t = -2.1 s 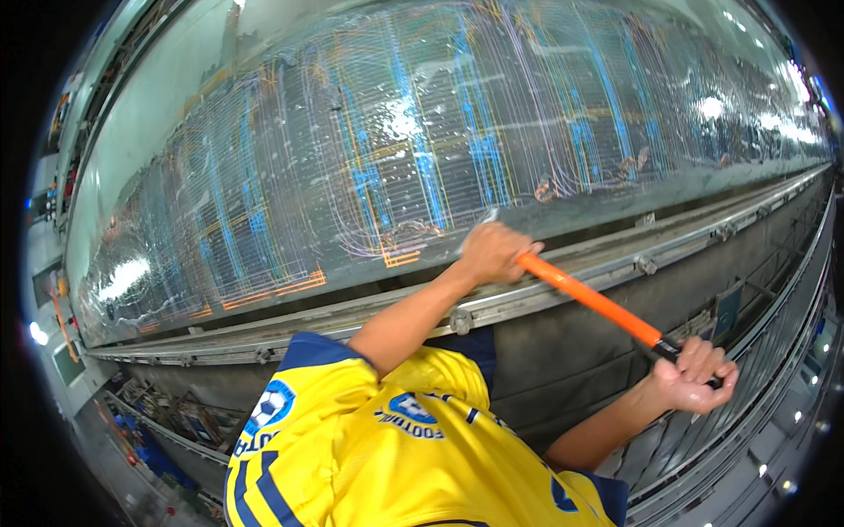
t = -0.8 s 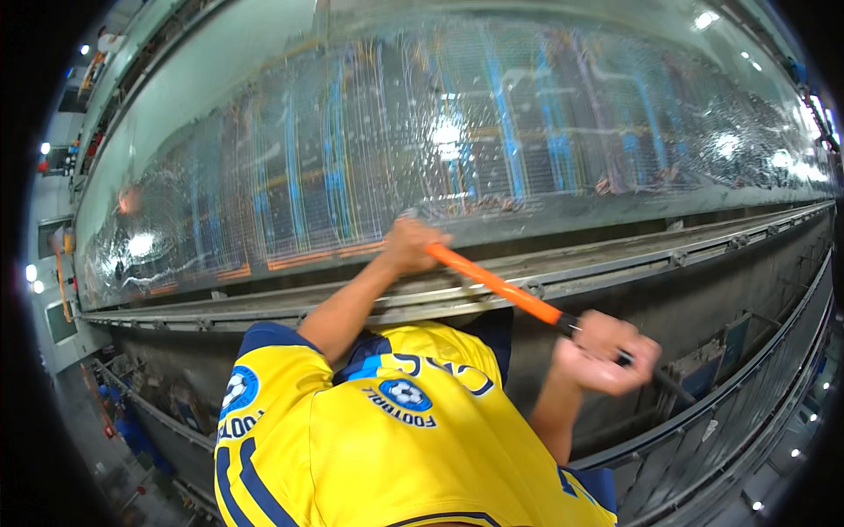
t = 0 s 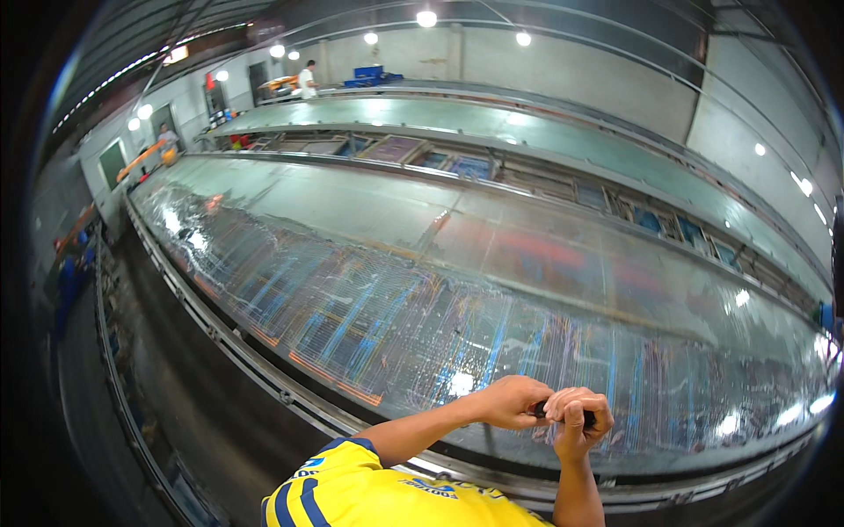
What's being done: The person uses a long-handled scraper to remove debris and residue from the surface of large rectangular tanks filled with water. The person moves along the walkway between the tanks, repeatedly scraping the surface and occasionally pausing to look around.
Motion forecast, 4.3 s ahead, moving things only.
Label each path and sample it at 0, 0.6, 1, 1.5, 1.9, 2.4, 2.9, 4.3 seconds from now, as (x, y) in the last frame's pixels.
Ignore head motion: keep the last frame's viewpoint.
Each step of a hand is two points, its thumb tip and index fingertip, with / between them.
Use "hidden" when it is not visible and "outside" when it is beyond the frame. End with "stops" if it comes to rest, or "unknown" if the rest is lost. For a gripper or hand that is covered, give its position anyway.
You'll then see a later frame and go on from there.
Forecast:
long scraper with orange handle and black grip: (542, 412) (527, 370) (521, 368) hidden hidden hidden hidden (489, 394)
left hand: (540, 420)/(553, 404) (601, 340)/(604, 335) (606, 347)/(599, 342) (566, 360)/(566, 356) (505, 355)/(517, 350) (490, 351)/(501, 348) (502, 361)/(512, 356) (534, 363)/(536, 363)
right hand: (575, 402)/(571, 409) (573, 345)/(560, 330) (573, 333)/(564, 315) (520, 346)/(512, 326) (460, 350)/(449, 331) (452, 348)/(442, 332) (469, 354)/(461, 338) (500, 356)/(497, 334)

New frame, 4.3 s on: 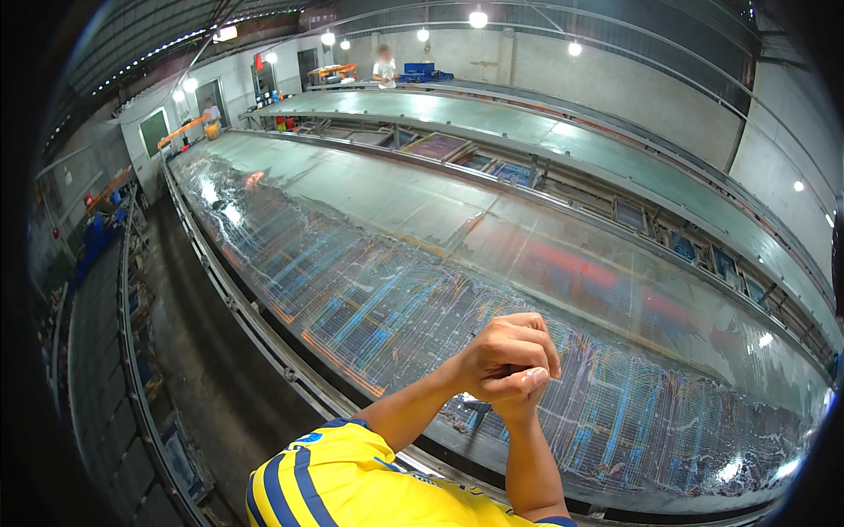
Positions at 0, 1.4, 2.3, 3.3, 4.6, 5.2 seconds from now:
left hand: (534, 378)/(538, 378) (533, 382)/(537, 382) (548, 393)/(540, 380) (559, 380)/(550, 381) (593, 410)/(588, 402) (531, 402)/(527, 394)
right hand: (502, 365)/(504, 341) (496, 373)/(493, 357) (489, 357)/(482, 353) (522, 369)/(502, 360) (551, 375)/(548, 364) (484, 374)/(479, 370)

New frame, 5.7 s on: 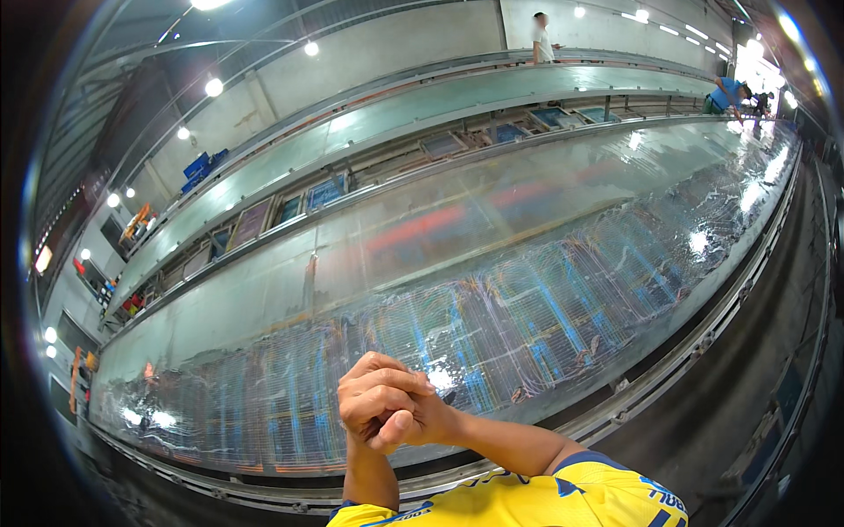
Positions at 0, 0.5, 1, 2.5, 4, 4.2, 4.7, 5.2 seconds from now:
long scraper with orange handle and black grip: hidden hidden (509, 424) (770, 246) (795, 203) (790, 199) (791, 196) (775, 185)
left hand: (417, 413)/(409, 404) (438, 401)/(433, 395) (508, 437)/(510, 412) (759, 248)/(754, 244) (793, 207)/(789, 207) (788, 203)/(784, 204) (785, 202)/(781, 204) (764, 192)/(764, 194)
right hand: (382, 416)/(370, 417) (388, 401)/(376, 394) (539, 433)/(543, 434) (788, 262)/(788, 257) (812, 209)/(810, 208) (807, 202)/(806, 199) (806, 190)/(803, 189) (790, 177)/(786, 175)

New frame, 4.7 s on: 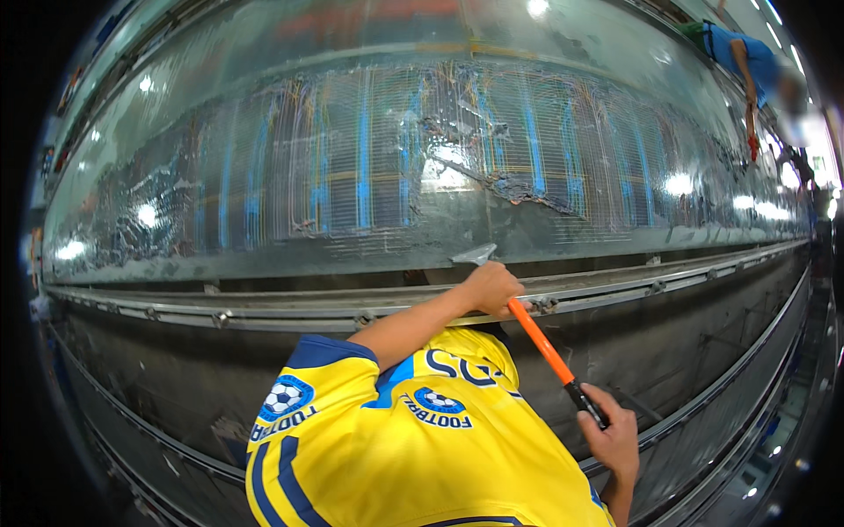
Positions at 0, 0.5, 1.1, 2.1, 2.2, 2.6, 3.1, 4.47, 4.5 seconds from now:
long scraper with orange handle and black grip: (538, 337) (518, 242) (529, 267) (403, 300) (460, 312) (449, 327) (259, 278) (267, 340) (257, 343)
left hand: (526, 309)/(502, 299) (484, 212)/(472, 216) (494, 236)/(473, 246) (381, 258)/(364, 267) (439, 269)/(419, 271) (430, 282)/(414, 279) (256, 247)/(250, 255) (298, 300)/(282, 301) (287, 301)/(273, 301)
right hand: (586, 419)/(591, 396) (597, 306)/(590, 277) (615, 315)/(607, 292) (467, 370)/(465, 338) (519, 395)/(524, 366) (492, 409)/(497, 383) (287, 334)/(275, 311) (247, 424)/(247, 399) (238, 422)/(238, 398)

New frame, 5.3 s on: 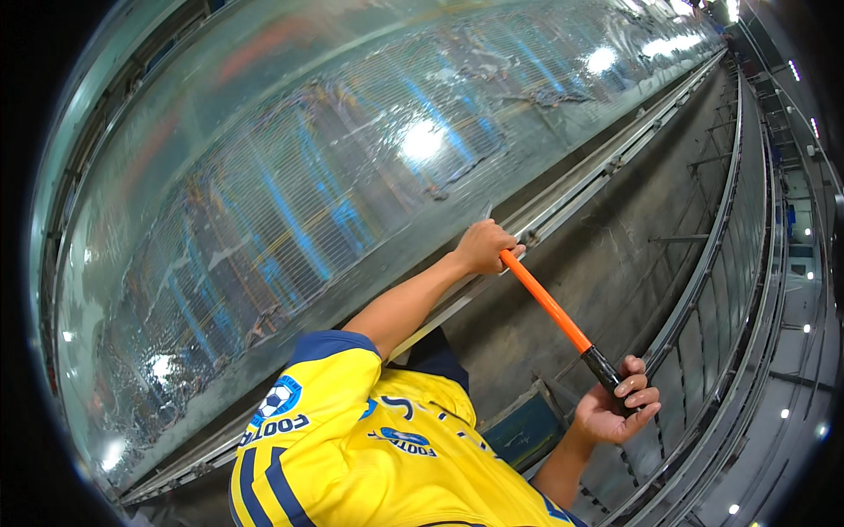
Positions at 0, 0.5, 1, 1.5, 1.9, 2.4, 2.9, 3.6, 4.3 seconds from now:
long scraper with orange handle and black grip: (546, 300) (580, 217) (474, 312) (345, 398) (411, 361) (290, 431) (256, 449) (218, 425) (142, 387)
left hand: (520, 251)/(496, 255) (538, 195)/(520, 202) (435, 277)/(413, 290) (327, 347)/(310, 358) (396, 303)/(376, 311) (287, 378)/(278, 389) (254, 404)/(247, 408) (214, 405)/(214, 414) (179, 400)/(166, 388)
right hand: (660, 403)/(634, 400) (707, 247)/(689, 263) (641, 340)/(613, 367) (462, 466)/(453, 468) (542, 474)/(509, 473) outside/(362, 526) outside (237, 446)/(241, 448) (148, 407)/(153, 390)

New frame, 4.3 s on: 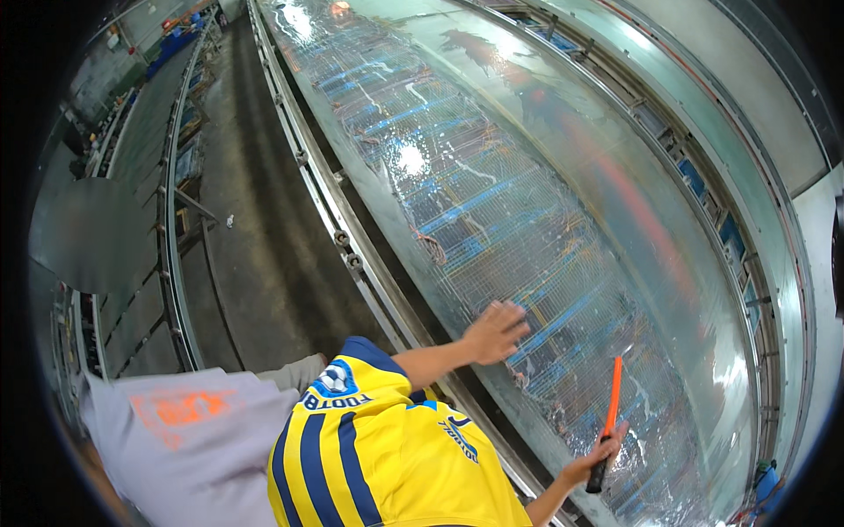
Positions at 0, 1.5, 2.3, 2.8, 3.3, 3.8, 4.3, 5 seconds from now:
long scraper with orange handle and black grip: (613, 408) (407, 160) (352, 79) (333, 75) (337, 74) (299, 84) (272, 126) (288, 91)
left hand: (511, 351)/(522, 327) (345, 140)/(359, 128) (312, 52)/(310, 44) (319, 97)/(336, 92) (339, 68)/(349, 61) (302, 86)/(306, 81) (286, 133)/(293, 132) (310, 99)/(310, 98)
right hand: (613, 442)/(611, 430) (377, 161)/(407, 172) (321, 92)/(329, 99) (300, 87)/(304, 94) (295, 90)/(308, 97) (265, 98)/(281, 98) (225, 127)/(241, 130) (248, 95)/(256, 82)

